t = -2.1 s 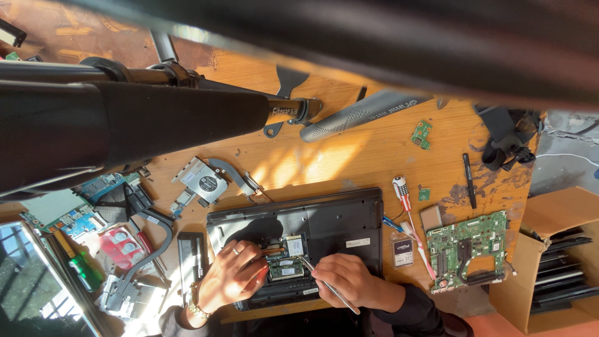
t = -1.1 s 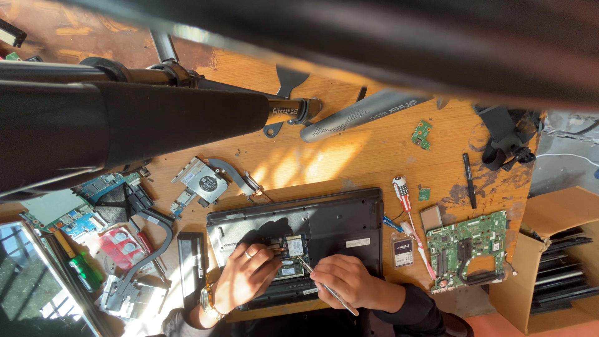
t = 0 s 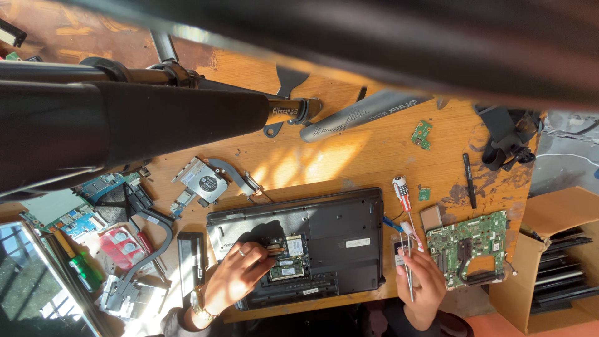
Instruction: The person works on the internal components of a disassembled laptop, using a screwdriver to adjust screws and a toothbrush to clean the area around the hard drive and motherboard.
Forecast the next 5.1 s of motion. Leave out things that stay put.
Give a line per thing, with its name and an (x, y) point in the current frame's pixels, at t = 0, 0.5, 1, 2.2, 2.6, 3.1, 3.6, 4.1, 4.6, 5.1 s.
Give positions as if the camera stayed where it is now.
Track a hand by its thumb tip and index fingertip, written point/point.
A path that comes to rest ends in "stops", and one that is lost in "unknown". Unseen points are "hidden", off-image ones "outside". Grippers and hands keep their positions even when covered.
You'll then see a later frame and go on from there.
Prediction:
metal tweezers: (408, 268) (418, 255) (424, 253) (411, 265) (368, 318) (300, 315) (286, 302) (287, 302) (289, 311) (284, 300)
Crucial SSD drive: (402, 250) (403, 250) (403, 253) (415, 250) (415, 255) stops
left hand: (264, 273)/(274, 261) (231, 275)/(229, 270) (167, 248)/(177, 246) (181, 246)/(188, 244) (184, 246)/(193, 244) (210, 250)/(211, 247) (234, 241)/(226, 237) stops
right hand: (398, 266)/(406, 257) (398, 264)/(386, 253) (415, 242)/(424, 238) (405, 258)/(410, 255) (363, 319)/(363, 320) (281, 314)/(288, 307) (274, 301)/(278, 291) (274, 297)/(278, 288) (276, 307)/(279, 296) (280, 307)/(279, 299)

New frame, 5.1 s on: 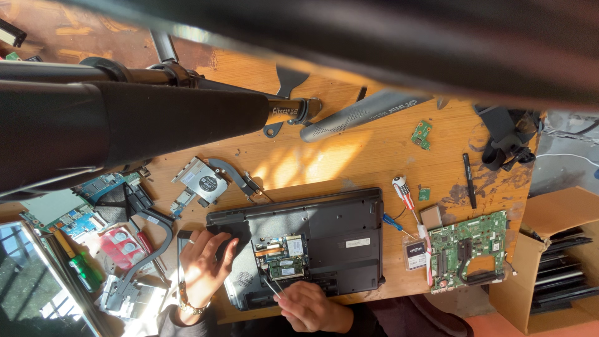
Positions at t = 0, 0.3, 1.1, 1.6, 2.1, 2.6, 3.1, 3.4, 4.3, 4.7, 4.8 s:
metal tweezers: (284, 300) (299, 301) (290, 309) (280, 313) (286, 318) (284, 316) (284, 316) (284, 314) (290, 300) stops
right hand: (280, 306)/(278, 298) (279, 327)/(292, 301) (277, 335)/(283, 311) (278, 333)/(276, 321) (279, 320)/(284, 315) (279, 319)/(280, 312) (277, 319)/(277, 313) (276, 316)/(277, 306) (283, 297)/(280, 290) stops

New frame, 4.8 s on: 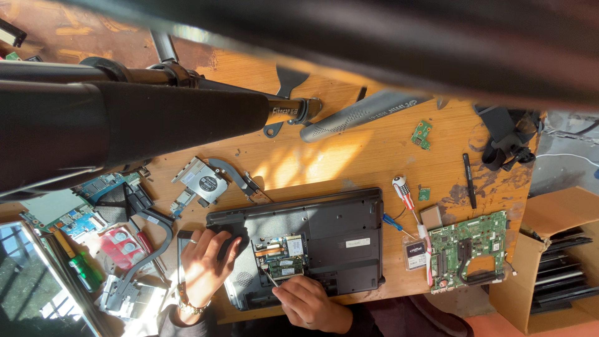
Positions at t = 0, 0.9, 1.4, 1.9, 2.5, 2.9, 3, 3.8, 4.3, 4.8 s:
metal tweezers: (286, 298) (302, 301) (275, 293) (276, 290) (411, 287) (404, 260) (404, 252) stops
right hand: (280, 297)/(276, 289) (287, 303)/(284, 294) (270, 296)/(268, 290) (273, 292)/(270, 291) (392, 284)/(395, 269) (398, 271)/(393, 257) (400, 272)/(394, 257) (270, 285)/(281, 278) (272, 285)/(272, 274) (271, 281)/(272, 274)

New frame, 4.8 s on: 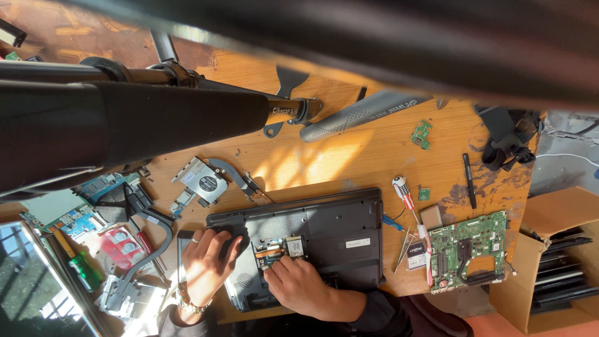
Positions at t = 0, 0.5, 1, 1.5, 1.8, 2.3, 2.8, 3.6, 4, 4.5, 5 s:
metal tweezers: (403, 251) (403, 251) (407, 251) (307, 288) (294, 276) (294, 274) (294, 275) (296, 275) (305, 294) (305, 317) (285, 309)
right hand: (271, 281)/(272, 274) (398, 276)/(409, 280) (404, 245)/(414, 246) (315, 297)/(309, 279) (293, 285)/(288, 272) (286, 277)/(288, 270) (285, 279)/(287, 269) (289, 282)/(289, 270) (289, 300)/(287, 295) (282, 330)/(276, 318) (274, 314)/(280, 305)

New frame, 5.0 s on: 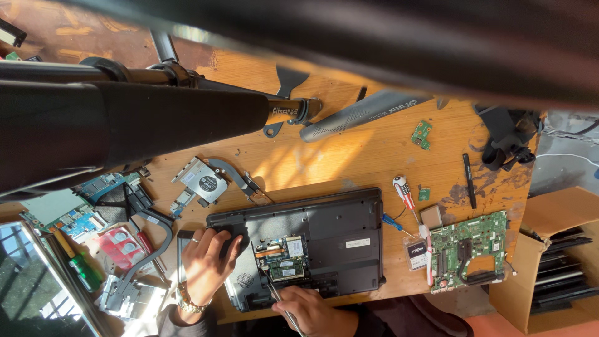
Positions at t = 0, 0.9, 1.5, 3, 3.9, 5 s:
metal tweezers: (285, 308) (275, 302) (273, 304) (293, 306) (294, 302) (287, 307)
right hand: (274, 314)/(281, 304) (267, 299)/(272, 299) (264, 299)/(268, 301) (284, 304)/(283, 294) (285, 298)/(281, 290) (279, 306)/(270, 298)

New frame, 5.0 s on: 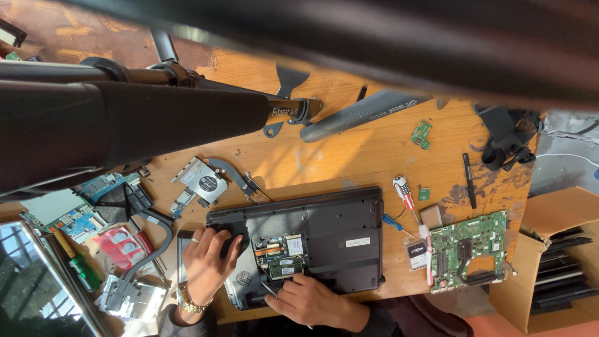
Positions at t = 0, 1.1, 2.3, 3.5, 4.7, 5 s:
metal tweezers: (286, 305) (275, 295) (285, 283) (289, 282) stops
left hand: (239, 237)/(227, 235) (239, 237)/(227, 235) (239, 237)/(227, 236) (239, 238)/(227, 237) (261, 286)/(267, 275) (261, 284)/(267, 276)
right hand: (278, 305)/(270, 297) (268, 297)/(265, 284) (283, 289)/(279, 272) (281, 281)/(279, 274) stops

